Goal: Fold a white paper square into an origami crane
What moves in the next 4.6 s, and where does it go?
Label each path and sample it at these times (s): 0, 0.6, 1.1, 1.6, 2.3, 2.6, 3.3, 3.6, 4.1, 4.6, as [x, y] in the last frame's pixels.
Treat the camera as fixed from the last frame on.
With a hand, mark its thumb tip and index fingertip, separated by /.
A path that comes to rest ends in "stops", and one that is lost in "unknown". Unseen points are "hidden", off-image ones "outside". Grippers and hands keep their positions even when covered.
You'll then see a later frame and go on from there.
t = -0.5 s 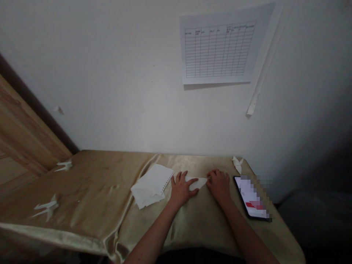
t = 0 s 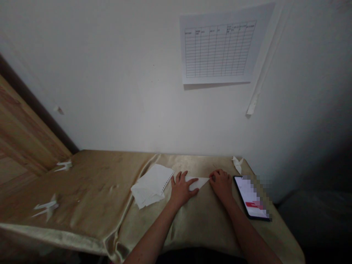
right hand: [212, 177]/[211, 177] [209, 180]/[209, 177] [204, 185]/[205, 177] [202, 187]/[203, 178] [199, 187]/[202, 179] [201, 187]/[202, 179] [210, 180]/[208, 177] [212, 177]/[210, 176] [211, 177]/[210, 176] [204, 184]/[205, 176]

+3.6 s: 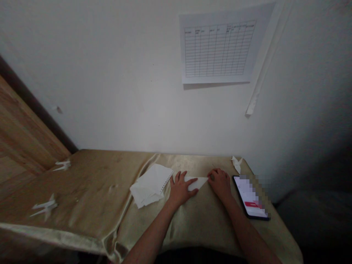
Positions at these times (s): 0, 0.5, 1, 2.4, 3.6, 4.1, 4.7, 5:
left hand: [198, 191]/[196, 179] [198, 191]/[196, 179] [194, 188]/[196, 178] [189, 193]/[188, 189] [190, 184]/[190, 183] [185, 177]/[185, 176] [192, 190]/[196, 183] [194, 190]/[193, 180]
right hand: [211, 177]/[209, 176] [210, 177]/[209, 176] [204, 183]/[205, 176] [203, 187]/[199, 180] [203, 185]/[199, 180] [205, 177]/[202, 176] [206, 182]/[200, 175] [204, 182]/[201, 176]

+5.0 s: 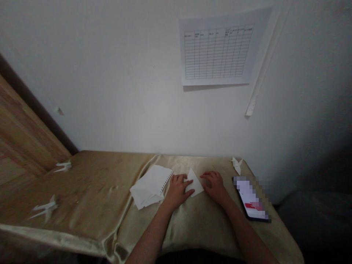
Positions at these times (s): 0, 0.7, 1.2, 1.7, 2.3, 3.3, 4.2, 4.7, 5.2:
left hand: [194, 191]/[194, 181] [189, 187]/[190, 178] [188, 186]/[191, 179] [192, 192]/[193, 181] [192, 194]/[193, 181] [194, 194]/[193, 182] stops
right hand: [205, 184]/[201, 177] [201, 191]/[196, 186] [203, 188]/[200, 186] [202, 182]/[201, 181] [199, 180]/[199, 181] [199, 179]/[200, 181] [200, 178]/[201, 179] [200, 178]/[201, 178] [201, 185]/[202, 178]

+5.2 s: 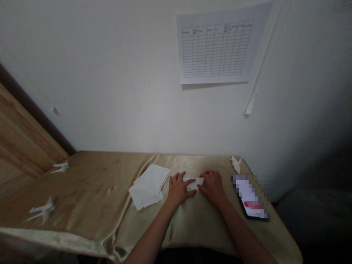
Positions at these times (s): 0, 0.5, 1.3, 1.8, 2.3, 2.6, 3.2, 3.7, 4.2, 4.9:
right hand: [200, 184]/[201, 177] [203, 182]/[202, 177] [210, 178]/[208, 175] [208, 178]/[206, 177] [204, 183]/[203, 178] [201, 186]/[201, 179] [197, 191]/[199, 178] [195, 190]/[199, 178] [199, 187]/[200, 179] [209, 179]/[207, 177]

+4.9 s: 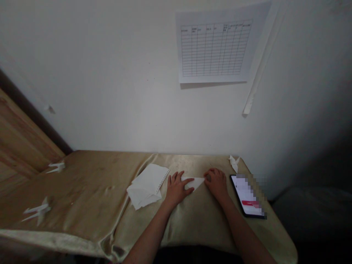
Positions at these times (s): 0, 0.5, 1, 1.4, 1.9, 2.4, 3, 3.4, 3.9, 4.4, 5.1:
left hand: [192, 190]/[193, 179] [192, 189]/[193, 179] [191, 189]/[193, 179] [191, 189]/[192, 179] [191, 188]/[193, 179] [191, 188]/[193, 179] [191, 188]/[193, 179] [191, 188]/[193, 179] [189, 187]/[188, 180] [181, 179]/[184, 173] [185, 182]/[185, 177]
right hand: [207, 178]/[206, 176] [209, 177]/[207, 176] [205, 180]/[207, 176] [199, 185]/[203, 178] [195, 191]/[201, 178] [197, 188]/[201, 178] [205, 180]/[204, 176] [208, 177]/[207, 174] [198, 185]/[197, 180] [198, 185]/[198, 178] [199, 185]/[198, 177]

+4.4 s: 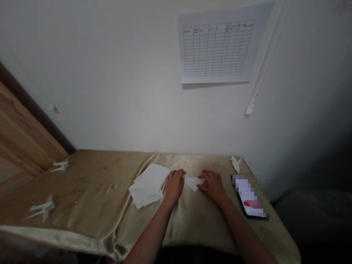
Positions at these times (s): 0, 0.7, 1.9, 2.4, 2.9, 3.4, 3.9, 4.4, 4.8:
folded white origami paper: [193, 183] [193, 182] [196, 176] [197, 178] [197, 178] [198, 180] [197, 179] [197, 180] [196, 183]
left hand: [182, 179]/[186, 173] [186, 182]/[186, 177] [193, 184]/[196, 179] [195, 185]/[197, 177] [197, 186]/[196, 180] [196, 186]/[196, 179] [195, 186]/[194, 174] [191, 186]/[194, 174] [188, 187]/[193, 175]
right hand: [199, 185]/[199, 178] [200, 185]/[200, 178] [200, 179]/[201, 179] [199, 179]/[198, 179] [198, 181]/[198, 178] [198, 180]/[198, 178] [199, 179]/[198, 177] [203, 180]/[200, 171] [205, 182]/[197, 174]

